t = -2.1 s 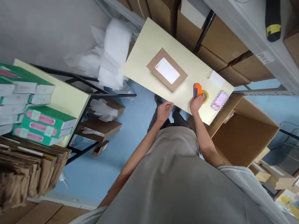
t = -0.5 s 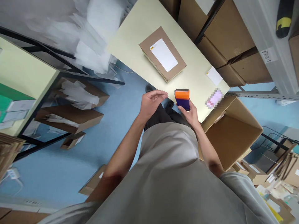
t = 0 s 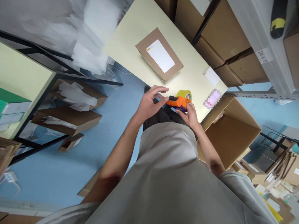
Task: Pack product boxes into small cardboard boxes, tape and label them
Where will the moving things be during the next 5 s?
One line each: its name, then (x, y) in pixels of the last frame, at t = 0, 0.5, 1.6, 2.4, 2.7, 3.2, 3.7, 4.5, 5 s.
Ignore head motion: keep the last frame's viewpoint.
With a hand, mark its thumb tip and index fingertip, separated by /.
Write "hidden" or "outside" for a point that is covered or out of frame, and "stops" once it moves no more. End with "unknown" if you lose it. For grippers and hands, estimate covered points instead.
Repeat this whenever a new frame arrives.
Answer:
small cardboard box with white label: (160, 55) (160, 55) (160, 55) (160, 55) (160, 55) (160, 55) (162, 59) (166, 64) (167, 68)
orange and blue tape dispenser with yellow tape: (180, 101) (184, 105) (184, 107) (182, 98) (180, 95) (180, 95) (180, 98) (189, 109) (188, 91)
left hand: (169, 98)/(169, 92) (171, 105)/(173, 105) (171, 106)/(168, 107) (154, 80)/(154, 84) (151, 75)/(154, 78) (158, 69)/(158, 70) unknown
right hand: (174, 110)/(178, 105) (180, 113)/(181, 109) (180, 116)/(180, 112) (178, 104)/(182, 103) (177, 100)/(180, 99) (176, 100)/(180, 100) (174, 102)/(178, 102) (183, 113)/(187, 108) (188, 97)/(187, 90)

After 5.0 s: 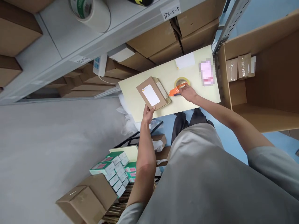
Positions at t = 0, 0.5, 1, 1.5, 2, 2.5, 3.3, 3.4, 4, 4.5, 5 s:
small cardboard box with white label: (153, 94) (156, 97) (155, 96) (155, 96) (156, 96) (154, 97) (147, 95) (147, 96) stops
orange and blue tape dispenser with yellow tape: (180, 88) (170, 101) (171, 105) (189, 86) (184, 84) (179, 90) (182, 92) (179, 91) (178, 81) (175, 87) (175, 87)
left hand: (156, 106)/(151, 100) (150, 100)/(144, 91) (153, 95)/(143, 92) (153, 95)/(143, 92) (154, 95)/(144, 91) (156, 97)/(147, 91) (159, 97)/(150, 89) (160, 97)/(151, 90) (159, 98)/(153, 90) (155, 102)/(153, 94) (153, 102)/(152, 95)
right hand: (184, 92)/(180, 88) (174, 104)/(172, 104) (174, 109)/(171, 109) (190, 92)/(189, 86) (186, 89)/(184, 87) (182, 94)/(178, 90) (184, 99)/(184, 94) (181, 99)/(181, 93) (176, 88)/(179, 81) (167, 101)/(173, 97) (160, 99)/(159, 100)

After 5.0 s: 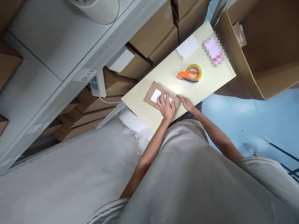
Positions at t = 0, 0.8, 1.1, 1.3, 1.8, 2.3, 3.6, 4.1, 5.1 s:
small cardboard box with white label: (162, 98) (166, 102) (171, 102) (173, 100) (172, 99) (172, 100) (167, 97) (163, 96) (163, 96)
orange and blue tape dispenser with yellow tape: (190, 74) (190, 74) (190, 74) (190, 74) (190, 74) (190, 74) (189, 73) (188, 69) (26, 17)
left hand: (173, 99)/(167, 92) (150, 84)/(151, 86) (155, 108)/(159, 110) (163, 106)/(164, 110) (160, 105)/(162, 108) (160, 107)/(163, 106) (152, 99)/(151, 95) (188, 83)/(185, 80) (89, 59)/(75, 48)
right hand: (179, 93)/(175, 96) (182, 95)/(178, 104) (184, 93)/(183, 93) (179, 94)/(185, 88) (183, 88)/(183, 94) (181, 94)/(180, 97) (190, 83)/(189, 76) (189, 77)/(187, 73) (63, 39)/(35, 22)

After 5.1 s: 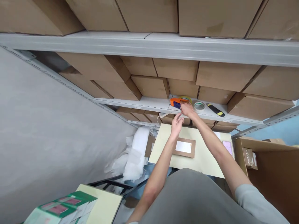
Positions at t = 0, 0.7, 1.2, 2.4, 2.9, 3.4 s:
white label sheet: (216, 136) (216, 136) (212, 134) (224, 134) (224, 134) (227, 139)
left hand: (184, 117)/(182, 112) (205, 143)/(203, 140) (208, 137)/(207, 137) (216, 135)/(219, 135) (217, 140)/(218, 134) (218, 142)/(218, 136)
right hand: (181, 108)/(180, 103) (218, 142)/(217, 140) (215, 135)/(216, 135) (230, 131)/(228, 131) (230, 133)/(228, 136) (235, 139)/(232, 141)

